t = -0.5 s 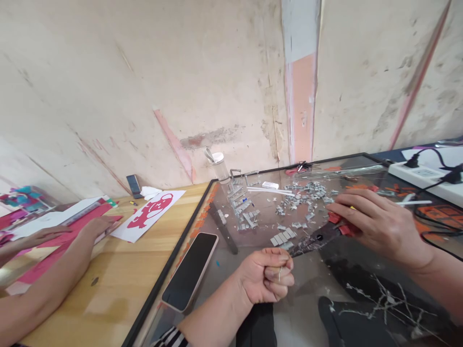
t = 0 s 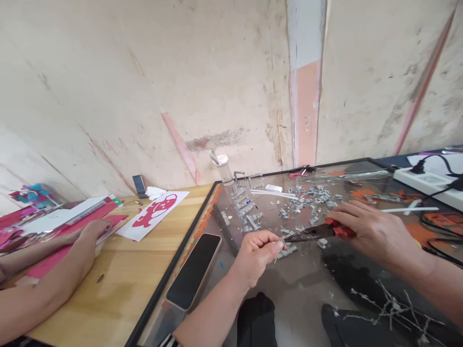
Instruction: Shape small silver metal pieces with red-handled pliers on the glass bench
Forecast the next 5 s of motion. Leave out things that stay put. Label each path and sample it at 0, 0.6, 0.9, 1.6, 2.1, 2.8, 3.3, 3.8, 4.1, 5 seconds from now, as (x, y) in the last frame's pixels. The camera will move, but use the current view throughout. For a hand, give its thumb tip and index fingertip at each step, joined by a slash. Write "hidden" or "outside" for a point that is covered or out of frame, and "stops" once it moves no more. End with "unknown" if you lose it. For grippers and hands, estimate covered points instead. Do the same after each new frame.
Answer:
red-handled pliers: (327, 230) (329, 222) (333, 226) (333, 232) (332, 231) (331, 231) (330, 228) (330, 225) (314, 242) (321, 235)
thin silver metal piece: (281, 245) (280, 245) (282, 263) (283, 267) (282, 267) (282, 263) (268, 238) (288, 256) (295, 258) (298, 247)
left hand: (284, 244)/(285, 253) (284, 243)/(283, 252) (289, 253)/(287, 260) (289, 259)/(287, 265) (288, 260)/(287, 265) (288, 254)/(286, 261) (276, 233)/(275, 240) (294, 247)/(294, 256) (306, 258)/(301, 268) (296, 247)/(293, 253)
right hand: (339, 221)/(328, 220) (349, 217)/(331, 210) (356, 214)/(334, 204) (348, 216)/(331, 207) (349, 215)/(331, 208) (350, 217)/(331, 211) unknown

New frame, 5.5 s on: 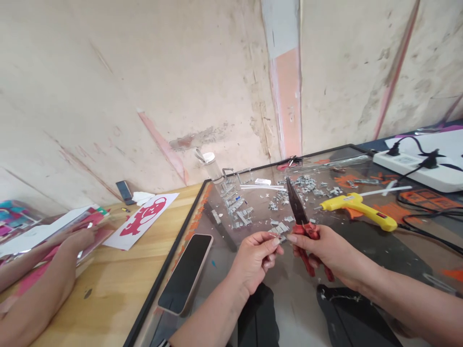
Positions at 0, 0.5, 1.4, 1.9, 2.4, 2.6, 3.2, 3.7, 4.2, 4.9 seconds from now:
red-handled pliers: (304, 226) (300, 234) (305, 231) (296, 269) (297, 236) (296, 237) (299, 234) (317, 210) (316, 217) (315, 221)
thin silver metal piece: (284, 238) (283, 244) (286, 244) (285, 247) (279, 246) (278, 246) (276, 241) (274, 237) (280, 247) (280, 253)
left hand: (282, 241)/(277, 242) (280, 241)/(276, 240) (285, 246)/(278, 250) (287, 249)/(281, 255) (279, 239)/(276, 246) (279, 237)/(277, 245) (280, 240)/(275, 244) (274, 238)/(274, 240) (282, 247)/(279, 249) (281, 250)/(278, 253)
right hand: (286, 236)/(295, 246) (286, 241)/(288, 252) (289, 245)/(298, 251) (308, 254)/(295, 258) (289, 244)/(290, 250) (288, 247)/(290, 253) (296, 241)/(294, 242) (337, 203)/(318, 197) (335, 207)/(314, 203) (332, 208)/(313, 205)

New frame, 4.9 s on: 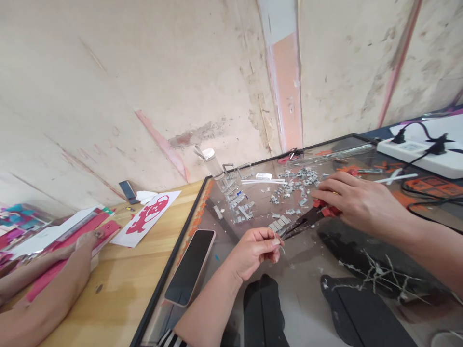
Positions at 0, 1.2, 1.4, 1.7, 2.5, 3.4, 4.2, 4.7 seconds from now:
thin silver metal piece: (281, 246) (282, 248) (282, 248) (282, 250) (282, 252) (281, 252) (269, 221) (267, 222)
left hand: (282, 242)/(280, 245) (282, 244)/(277, 247) (282, 245)/(277, 247) (281, 248)/(276, 247) (281, 248)/(276, 247) (283, 249)/(279, 247) (273, 226)/(268, 232) (266, 224)/(263, 231)
right hand: (333, 199)/(314, 197) (330, 201)/(313, 198) (330, 201)/(314, 200) (330, 200)/(313, 200) (329, 201)/(312, 201) (329, 201)/(314, 200) (327, 203)/(322, 207) (329, 212)/(321, 215)

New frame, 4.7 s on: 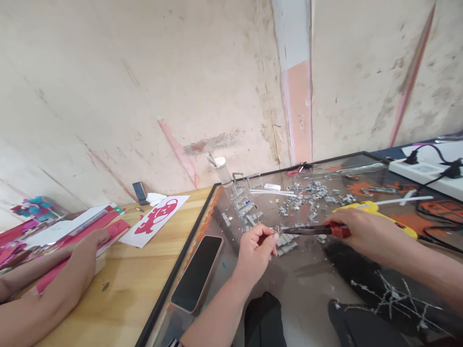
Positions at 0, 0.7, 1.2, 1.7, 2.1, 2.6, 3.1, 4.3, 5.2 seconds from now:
red-handled pliers: (324, 229) (334, 226) (335, 228) (335, 229) (336, 229) (327, 228) (326, 238) (333, 227) (332, 227)
thin silver metal piece: (278, 231) (291, 254) (295, 261) (296, 262) (295, 263) (282, 240) (281, 238) (289, 261) (292, 266)
left hand: (278, 233)/(274, 240) (290, 257)/(286, 257) (292, 264)/(291, 260) (293, 266)/(290, 263) (292, 264)/(288, 263) (286, 242)/(279, 249) (282, 241)/(279, 249) (288, 258)/(287, 261) (290, 262)/(292, 263)
right hand: (340, 227)/(332, 229) (347, 209)/(331, 201) (346, 211)/(329, 205) (346, 211)/(329, 207) (347, 211)/(331, 208) (338, 217)/(332, 221) (342, 233)/(338, 237) (347, 209)/(329, 202) (340, 213)/(326, 205)

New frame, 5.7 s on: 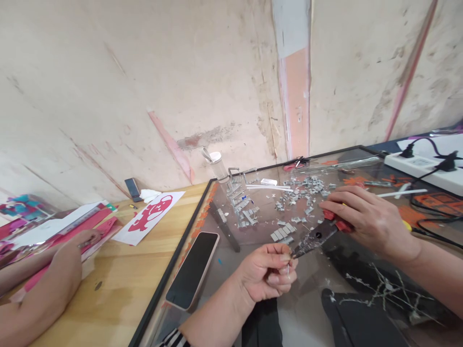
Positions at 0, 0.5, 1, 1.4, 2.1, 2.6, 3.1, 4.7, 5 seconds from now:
red-handled pliers: (328, 227) (321, 224) (321, 231) (326, 215) (330, 224) (329, 226) (323, 226) hidden (327, 218)
thin silver metal piece: (289, 263) (281, 245) (279, 237) (286, 254) (293, 259) (289, 260) (281, 244) (280, 249) (282, 250)
left hand: (288, 262)/(287, 259) (283, 240)/(273, 246) (280, 239)/(276, 248) (286, 249)/(277, 249) (290, 262)/(287, 259) (291, 253)/(282, 253) (286, 245)/(279, 251) (284, 243)/(277, 247) (283, 247)/(277, 250)
right hand: (335, 212)/(321, 206) (331, 214)/(318, 214) (335, 225)/(325, 230) (344, 203)/(329, 194) (341, 206)/(326, 199) (338, 209)/(326, 205) (341, 214)/(327, 216) unknown

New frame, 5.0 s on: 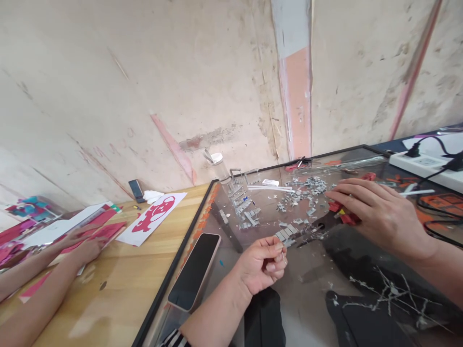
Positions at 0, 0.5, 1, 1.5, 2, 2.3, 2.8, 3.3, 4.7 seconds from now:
red-handled pliers: (329, 220) (329, 223) (328, 224) (328, 224) (328, 225) (327, 225) (322, 224) (327, 224) (320, 225)
thin silver metal piece: (283, 253) (287, 258) (289, 260) (288, 260) (289, 259) (289, 259) (281, 245) (288, 250) (279, 241)
left hand: (284, 249)/(278, 253) (286, 258)/(280, 259) (288, 258)/(281, 261) (287, 259)/(283, 261) (288, 259)/(286, 263) (288, 259)/(286, 261) (285, 251)/(277, 252) (290, 255)/(282, 256) (283, 241)/(276, 250)
right hand: (345, 205)/(329, 195) (339, 208)/(325, 198) (336, 211)/(323, 199) (335, 211)/(323, 199) (337, 211)/(322, 200) (335, 214)/(320, 203) (332, 215)/(318, 210) (338, 213)/(320, 199) (338, 216)/(319, 205)

